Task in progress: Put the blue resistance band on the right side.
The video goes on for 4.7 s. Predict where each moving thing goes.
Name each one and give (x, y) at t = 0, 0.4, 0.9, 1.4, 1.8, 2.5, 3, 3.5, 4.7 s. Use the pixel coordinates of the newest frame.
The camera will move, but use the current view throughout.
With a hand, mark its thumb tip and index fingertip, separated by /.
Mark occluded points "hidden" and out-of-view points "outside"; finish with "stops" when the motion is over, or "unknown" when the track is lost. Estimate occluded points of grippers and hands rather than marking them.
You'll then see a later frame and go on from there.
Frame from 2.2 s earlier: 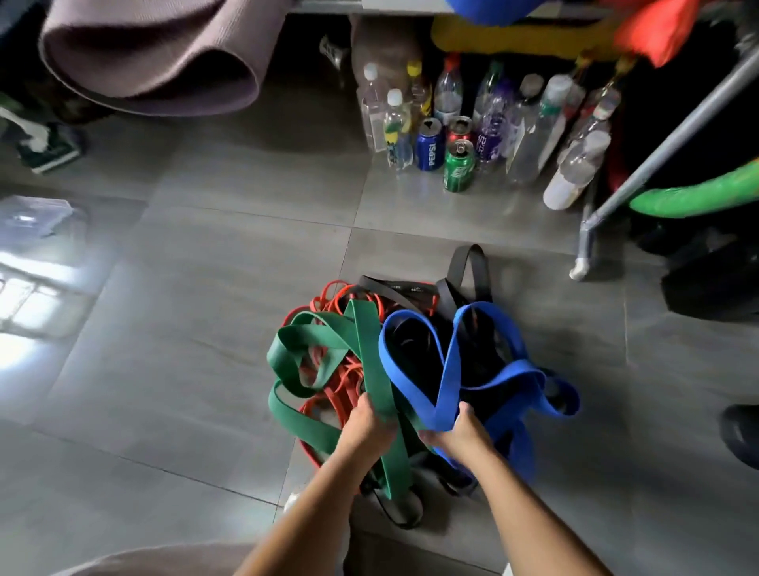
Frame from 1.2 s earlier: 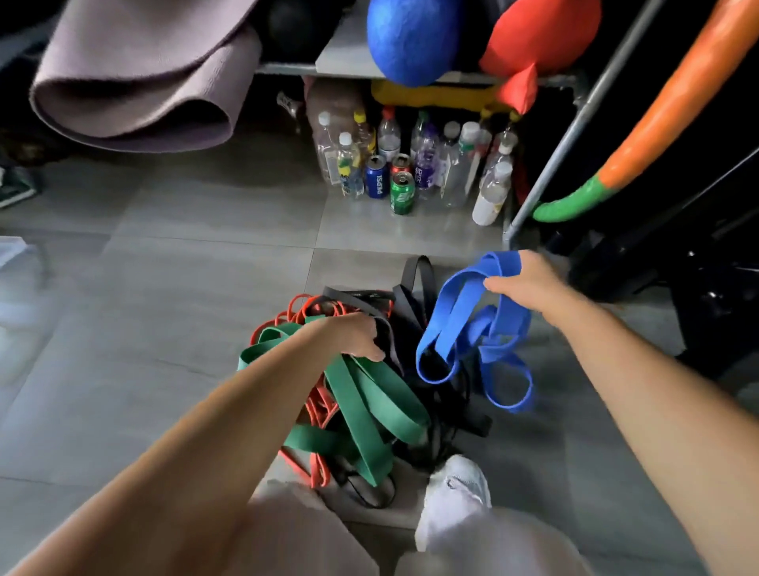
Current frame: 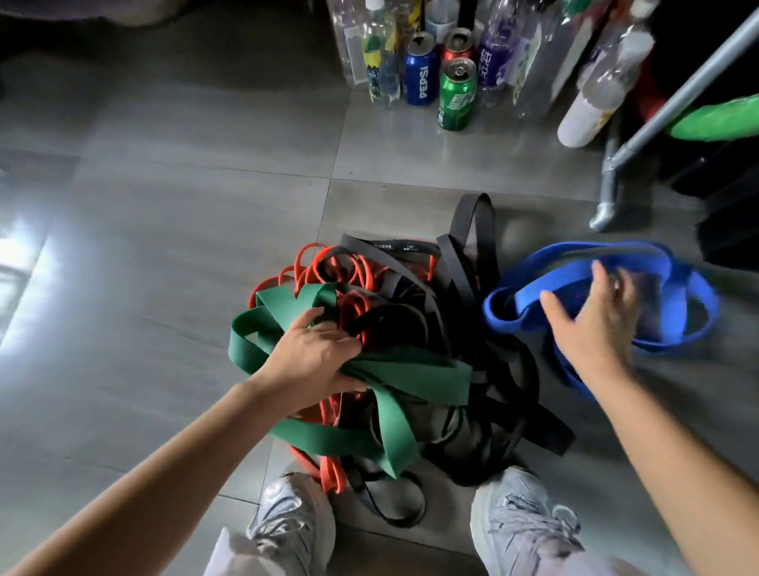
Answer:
green resistance band: (350, 374) (320, 361) (312, 356) (262, 345) (115, 326) (182, 283) stops
bunch of red resistance bands: (336, 344) (336, 344) (336, 344) (336, 344) (336, 344) (336, 344) (339, 328) (320, 327) (315, 303)
left hand: (360, 395)/(346, 364) (319, 344)/(281, 325) (272, 408)/(261, 424) (260, 335)/(272, 346) (91, 279)/(75, 265) (311, 345)/(290, 333) (364, 334)/(345, 342) (313, 311)/(303, 307) (284, 287)/(268, 287)
right hand: (544, 299)/(598, 270) (321, 365)/(335, 287) (347, 348)/(318, 275) (237, 414)/(253, 378) (326, 326)/(335, 299) (388, 346)/(379, 319) (405, 359)/(423, 360) (403, 363)/(420, 358) (482, 284)/(485, 276)

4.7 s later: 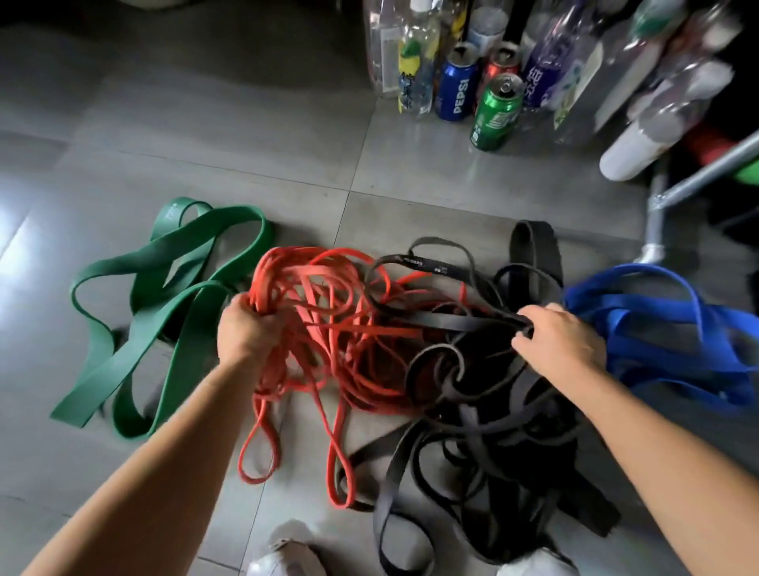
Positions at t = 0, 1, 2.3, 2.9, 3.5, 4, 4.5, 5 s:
blue resistance band: (664, 336) (664, 336) (664, 336) (664, 336) (679, 365) outside outside outside
bunch of red resistance bands: (326, 333) (333, 334) (266, 329) (283, 348) stops
bunch of black resistance bands: (492, 398) (496, 389) (478, 373) stops
left hand: (291, 313)/(273, 312) (337, 369)/(333, 355) (366, 382)/(352, 344) (389, 388)/(381, 346) (406, 393)/(405, 373) (484, 424)/(453, 344) (498, 425)/(500, 393) (474, 397)/(454, 358)
right hand: (520, 327)/(521, 316) (523, 403)/(516, 365) (560, 450)/(606, 453) (636, 403)/(639, 404) (590, 334)/(582, 295) (717, 442)/(735, 383) (608, 445)/(624, 422) (622, 459)/(641, 443)

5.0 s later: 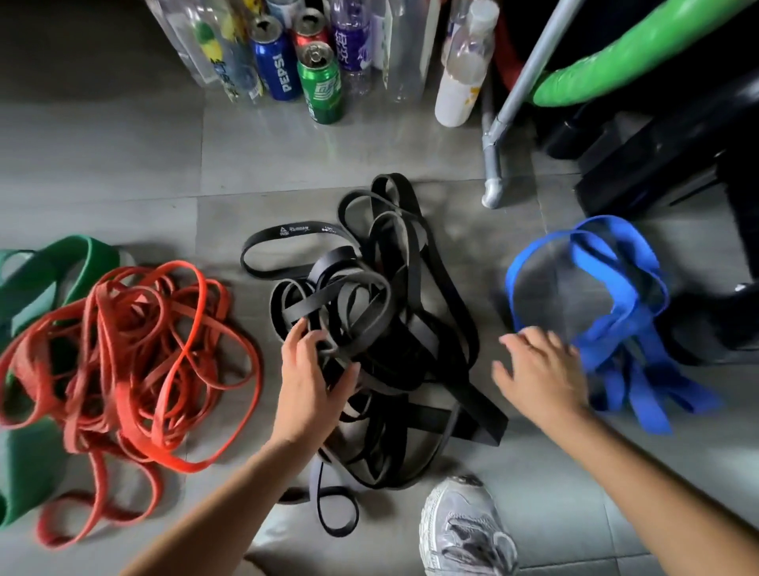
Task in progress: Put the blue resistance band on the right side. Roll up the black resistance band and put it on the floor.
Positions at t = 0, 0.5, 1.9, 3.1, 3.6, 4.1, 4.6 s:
bunch of black resistance bands: (374, 338) (366, 312) (280, 393) hidden hidden hidden outside
left hand: (353, 366)/(327, 335) (344, 327)/(346, 320) unknown
right hand: (498, 377)/(512, 358) (378, 307)/(384, 314) unknown

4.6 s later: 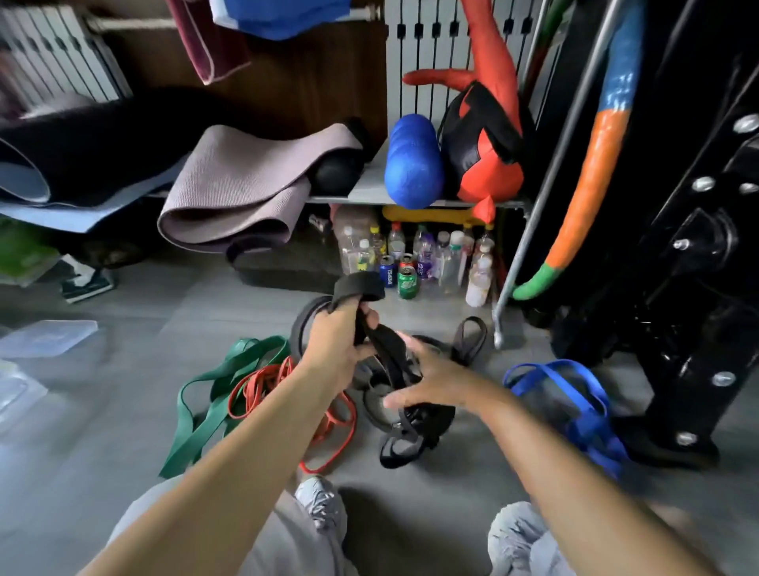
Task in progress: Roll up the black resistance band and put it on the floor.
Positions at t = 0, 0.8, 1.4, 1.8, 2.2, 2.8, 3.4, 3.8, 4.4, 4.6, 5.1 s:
bunch of black resistance bands: (391, 368) (350, 366) (354, 374) (369, 362) (378, 372) (400, 366) (428, 361) (414, 384) (444, 402) (451, 390) (422, 384)
left hand: (362, 297)/(365, 305) (291, 284)/(298, 300) (277, 279)/(280, 291) (296, 300)/(291, 299) (285, 289)/(286, 293) (334, 337)/(328, 345) (430, 344)/(425, 342) (400, 258)/(392, 274) (372, 365)/(368, 375) (366, 391)/(363, 395) (366, 217)/(386, 214)
right hand: (382, 401)/(392, 335) (401, 422)/(413, 404) (407, 412)/(417, 388) (445, 363)/(437, 312) (451, 386)/(441, 322) (472, 306)/(457, 273) (439, 283)/(434, 250) (459, 329)/(474, 322) (482, 256)/(497, 253) (551, 217)/(569, 221) (443, 305)/(463, 258)

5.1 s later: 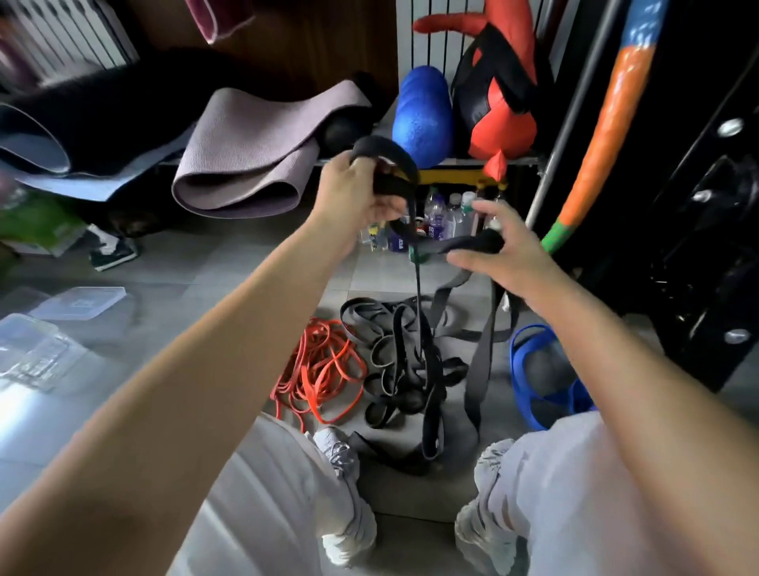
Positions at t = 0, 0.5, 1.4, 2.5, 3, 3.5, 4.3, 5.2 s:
bunch of black resistance bands: (421, 333) (410, 367) (398, 477) (482, 289) hidden hidden (465, 248) (401, 295)
black resistance band: hidden hidden hidden hidden hidden hidden (358, 355) (342, 361)
left hand: (364, 170)/(384, 166) (447, 299)/(380, 229) (425, 254)/(432, 272) (414, 454)/(389, 428) unknown
right hand: (442, 257)/(464, 211) (408, 136)/(413, 146) (433, 345)/(433, 225) (526, 213)/(524, 177) unknown

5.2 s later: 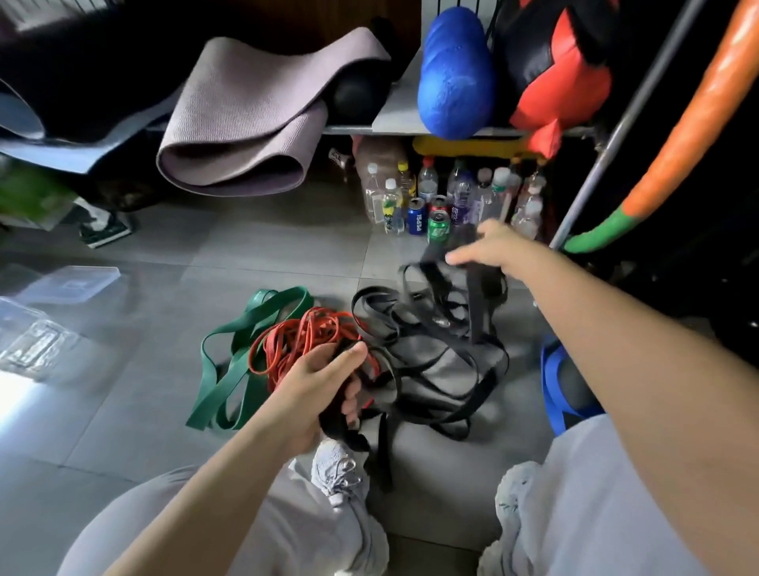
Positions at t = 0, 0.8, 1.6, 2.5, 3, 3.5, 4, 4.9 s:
bunch of black resistance bands: (439, 333) outside stops
black resistance band: (356, 410) (509, 426) outside outside (421, 484) (508, 533) outside outside
left hand: (365, 348)/(364, 369) (505, 429)/(524, 409) (483, 533)/(478, 460) (487, 487)/(482, 438) (283, 318)/(297, 354) (310, 392)/(300, 392) (385, 402)/(379, 382) (487, 515)/(496, 438)
right hand: (446, 264)/(479, 237) (557, 373)/(589, 373) (515, 512)/(517, 493) (474, 522)/(488, 470) (461, 569)/(476, 561) unknown

